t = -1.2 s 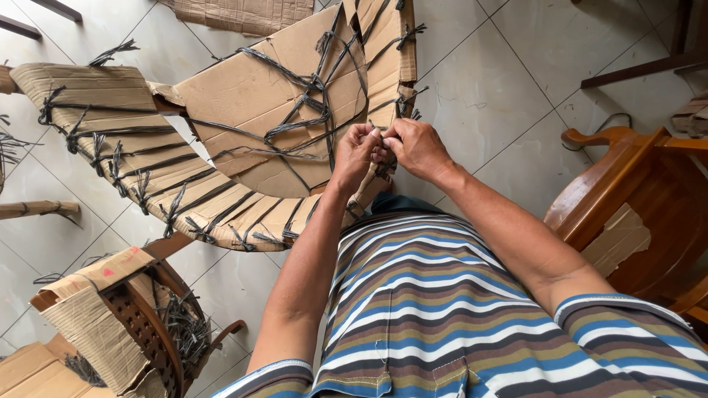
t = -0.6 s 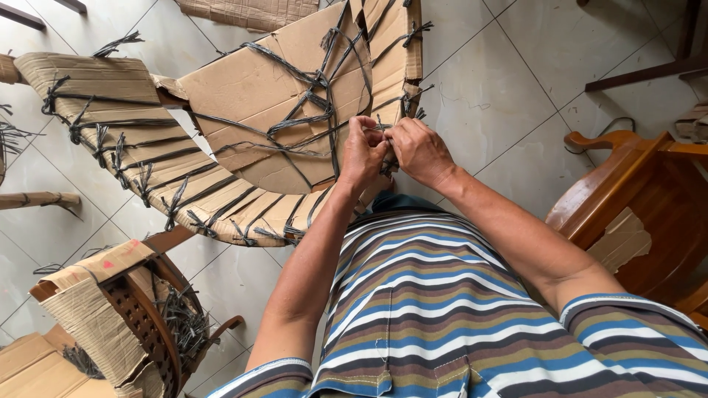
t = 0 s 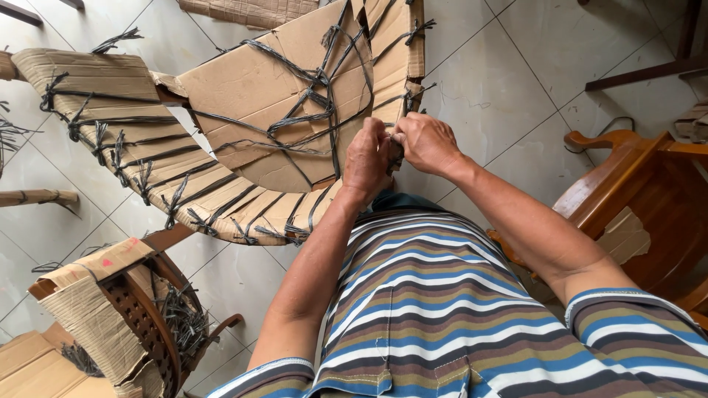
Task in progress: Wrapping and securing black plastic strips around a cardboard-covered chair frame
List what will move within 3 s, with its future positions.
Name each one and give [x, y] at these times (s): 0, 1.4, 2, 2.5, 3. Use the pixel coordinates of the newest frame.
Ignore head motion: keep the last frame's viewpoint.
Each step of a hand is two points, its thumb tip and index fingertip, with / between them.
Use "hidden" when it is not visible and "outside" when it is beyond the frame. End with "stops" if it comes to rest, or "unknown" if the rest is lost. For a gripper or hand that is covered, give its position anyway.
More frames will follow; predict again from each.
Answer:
black plastic strip: [393, 133] [401, 148] [402, 143] [402, 142] [398, 147]
left hand: [388, 142]/[382, 135] [386, 153]/[385, 152] [399, 148]/[386, 148] [395, 148]/[388, 150] [351, 189]/[341, 182]
right hand: [397, 137]/[403, 141] [413, 147]/[414, 150] [413, 146]/[415, 149] [414, 145]/[414, 147] [464, 154]/[462, 154]

